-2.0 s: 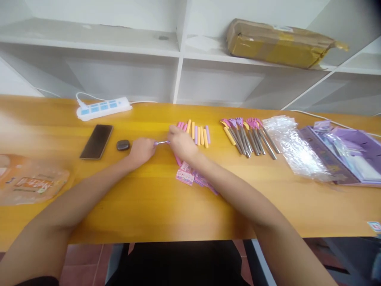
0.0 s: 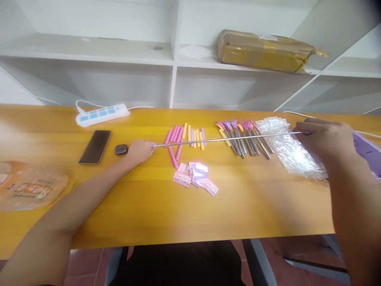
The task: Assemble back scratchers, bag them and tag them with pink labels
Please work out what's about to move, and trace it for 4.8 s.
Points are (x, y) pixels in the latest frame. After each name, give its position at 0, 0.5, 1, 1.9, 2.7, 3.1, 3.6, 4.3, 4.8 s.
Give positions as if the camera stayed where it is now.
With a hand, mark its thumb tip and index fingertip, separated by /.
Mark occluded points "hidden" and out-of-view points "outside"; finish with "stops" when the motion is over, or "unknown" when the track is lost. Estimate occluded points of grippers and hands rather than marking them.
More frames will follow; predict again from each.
purple telescopic back scratcher: (223, 139) (150, 142) (158, 143) (154, 140) (170, 147) (185, 152) (235, 142) (188, 160) (185, 160)
clear plastic bag: hidden hidden hidden (302, 154) (266, 99) (182, 159) (164, 146) (162, 138) (168, 148)
left hand: (152, 146)/(151, 150) (147, 143)/(147, 148) (150, 145)/(148, 149) (147, 142)/(144, 148) (173, 156)/(166, 146) (188, 178)/(183, 182) (174, 155)/(170, 156) (168, 145)/(166, 149) (176, 155)/(174, 157)

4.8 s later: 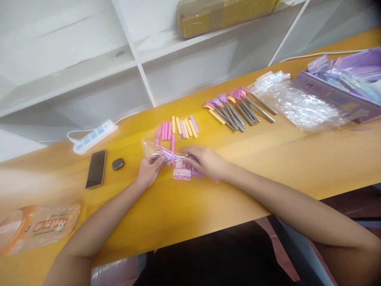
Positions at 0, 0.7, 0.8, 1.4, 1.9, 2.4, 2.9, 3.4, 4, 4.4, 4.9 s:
purple telescopic back scratcher: (178, 157) (172, 155) (169, 152) (165, 155) (164, 153) (158, 154) (156, 149) (154, 147) (160, 149) (163, 152) (163, 151)
clear plastic bag: (156, 152) (153, 147) (149, 142) (148, 145) (148, 143) (150, 146) (154, 147) (154, 146) (157, 145) stops
left hand: (165, 156)/(166, 158) (159, 153)/(159, 153) (153, 149)/(153, 150) (160, 152)/(161, 153) (152, 148)/(154, 149) (172, 167)/(172, 168) (173, 167)/(174, 168) (167, 159)/(168, 161) (176, 166)/(175, 164) (175, 172)/(177, 165) (178, 174)/(177, 172)
right hand: (184, 159)/(181, 155) (184, 162)/(178, 147) (185, 160)/(181, 149) (182, 164)/(180, 162) (184, 164)/(188, 168) (181, 179)/(181, 167) (178, 174)/(175, 157) (183, 169)/(176, 156) (182, 171)/(181, 170) (182, 168)/(185, 169) (181, 168)/(184, 163)

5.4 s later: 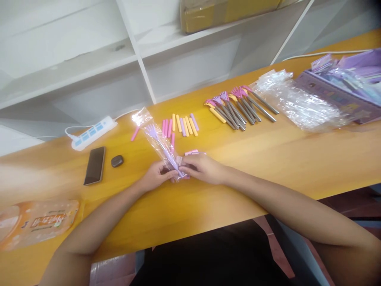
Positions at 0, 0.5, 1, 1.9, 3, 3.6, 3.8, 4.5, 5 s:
purple telescopic back scratcher: (165, 149) (165, 152) (165, 153) (168, 190) (180, 208) (182, 210) (183, 212) (183, 219) (184, 221)
clear plastic bag: (161, 144) (159, 144) (159, 144) (166, 185) (182, 210) (183, 211) stops
pink label card: hidden hidden hidden (192, 155) (189, 155) (178, 169) (179, 170) (183, 152) (180, 156)
left hand: (178, 173)/(178, 172) (180, 175)/(179, 175) (179, 174)/(179, 176) (154, 147)/(154, 149) (173, 166)/(176, 163) (174, 169)/(175, 158) (175, 170)/(176, 156) (168, 158)/(171, 161) (171, 161)/(168, 160)
right hand: (180, 169)/(186, 173) (180, 170)/(185, 176) (181, 169)/(184, 176) (183, 197)/(193, 200) (194, 151)/(196, 151) (185, 168)/(187, 167) (184, 172)/(186, 170) (186, 157)/(179, 138) (183, 158)/(185, 149)

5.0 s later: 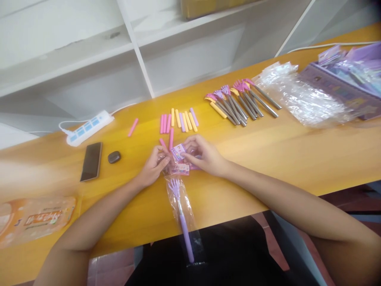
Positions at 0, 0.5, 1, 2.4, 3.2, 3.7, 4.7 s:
pink label card: (179, 153) (179, 151) (179, 152) (176, 166) stops
left hand: (170, 157)/(166, 156) (167, 157)/(169, 156) (165, 156)/(168, 155) (168, 157)/(172, 156) (166, 156)/(171, 155) (167, 157)/(172, 156) (178, 173)/(177, 161)
right hand: (182, 155)/(184, 145) (182, 155)/(185, 148) (183, 155)/(183, 147) (184, 163)/(172, 165) (185, 164)/(177, 166) (181, 162)/(178, 159) (179, 171)/(183, 163)

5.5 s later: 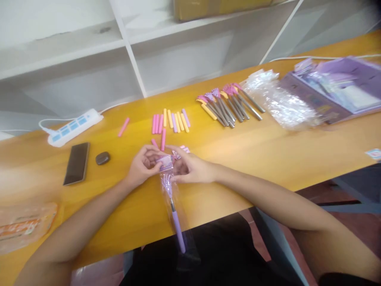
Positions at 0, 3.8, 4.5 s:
metal scratcher rod with purple claw: hidden (216, 94) (184, 113)
left hand: (164, 164)/(158, 153) (164, 166)/(166, 161) (163, 166)/(165, 162)
right hand: (170, 182)/(164, 148) (210, 97)/(215, 101) (184, 116)/(190, 120)

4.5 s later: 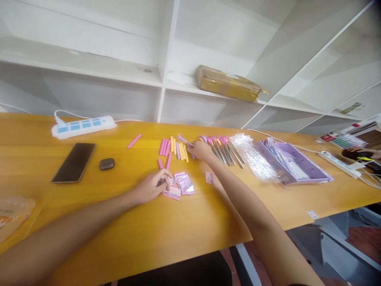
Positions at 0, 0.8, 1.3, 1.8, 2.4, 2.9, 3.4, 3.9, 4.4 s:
metal scratcher rod with purple claw: (190, 145) (178, 172) (215, 162) (209, 162) (210, 164) (211, 165) (211, 165) (211, 167) (210, 169)
purple handle sleeve: (192, 151) (170, 176) (169, 176) (169, 178) (170, 178) (169, 179) stops
right hand: (189, 147)/(193, 151) (175, 177)/(174, 171) (217, 152)/(210, 168) (216, 154)/(200, 162) (212, 156)/(198, 166) (209, 158)/(198, 168) (205, 161)/(194, 170) (202, 164)/(193, 175) (199, 166)/(189, 178)

